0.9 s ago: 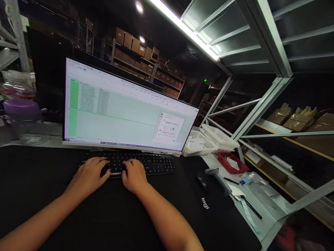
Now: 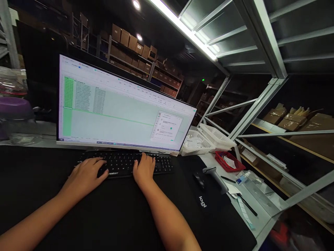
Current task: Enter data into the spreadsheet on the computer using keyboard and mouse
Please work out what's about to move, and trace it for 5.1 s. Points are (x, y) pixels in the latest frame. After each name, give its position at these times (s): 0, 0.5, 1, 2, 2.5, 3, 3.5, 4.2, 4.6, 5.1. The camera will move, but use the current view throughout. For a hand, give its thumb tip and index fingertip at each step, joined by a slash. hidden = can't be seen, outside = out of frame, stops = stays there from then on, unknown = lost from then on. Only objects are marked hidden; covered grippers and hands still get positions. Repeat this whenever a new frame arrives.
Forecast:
left hand: (106, 168)/(106, 163) (101, 169)/(105, 161) (102, 168)/(104, 163) (108, 169)/(106, 161) (107, 169)/(106, 162) (95, 165)/(89, 156) (106, 168)/(97, 159) (94, 171)/(102, 173) (99, 169)/(103, 171) (103, 169)/(105, 168)
right hand: (137, 161)/(141, 154) (133, 164)/(136, 154) (119, 172)/(116, 168) (139, 160)/(139, 158) (138, 161)/(140, 157) (139, 162)/(140, 157) (137, 163)/(139, 158) (142, 165)/(136, 158) (137, 168)/(129, 161) (139, 161)/(142, 157)

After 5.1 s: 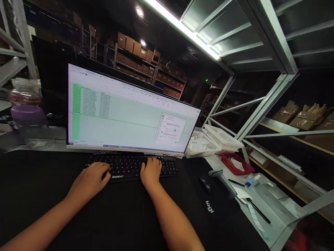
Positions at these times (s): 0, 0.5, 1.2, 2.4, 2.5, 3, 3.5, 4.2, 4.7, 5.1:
left hand: (109, 171)/(111, 170) (114, 171)/(112, 164) (108, 169)/(108, 156) unknown
right hand: (144, 164)/(147, 159) (144, 163)/(146, 159) (144, 164)/(146, 159) (124, 176)/(120, 172) (127, 173)/(122, 170) (201, 180)/(200, 171) (203, 186)/(200, 177) stops

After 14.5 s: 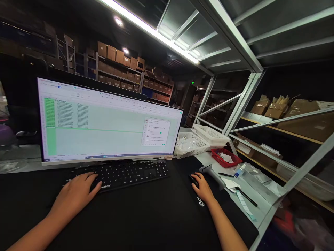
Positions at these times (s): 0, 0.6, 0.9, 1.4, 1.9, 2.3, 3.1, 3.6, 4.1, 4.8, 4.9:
left hand: (99, 181)/(95, 174) (99, 181)/(95, 175) (99, 181)/(96, 175) (99, 181)/(96, 175) (97, 181)/(96, 175) (57, 187)/(68, 175) (75, 183)/(84, 179) (75, 184)/(85, 179) (102, 187)/(103, 178) stops
right hand: (193, 184)/(191, 175) (193, 184)/(190, 176) (193, 184)/(190, 175) (193, 184)/(190, 176) (194, 183)/(192, 173) (135, 197)/(131, 184) (142, 171)/(136, 164) (130, 174)/(125, 167) (126, 174)/(119, 169) (111, 183)/(114, 170) (109, 184)/(114, 169)

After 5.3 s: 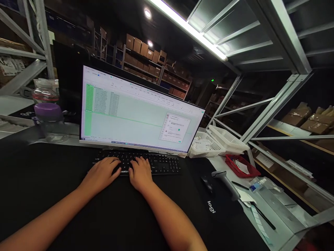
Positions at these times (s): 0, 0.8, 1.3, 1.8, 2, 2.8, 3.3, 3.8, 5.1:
left hand: (119, 168)/(120, 163) (103, 168)/(111, 170) (99, 168)/(103, 171) (116, 166)/(116, 161) (120, 169)/(122, 162) (106, 165)/(113, 162) (109, 166)/(118, 163) (101, 164)/(109, 161) (115, 165)/(115, 163)
right hand: (128, 169)/(129, 161) (133, 169)/(130, 164) (132, 168)/(130, 163) (131, 169)/(129, 161) (128, 168)/(131, 159) (128, 170)/(126, 167) (132, 168)/(130, 164) (130, 170)/(132, 158) (135, 165)/(137, 159)

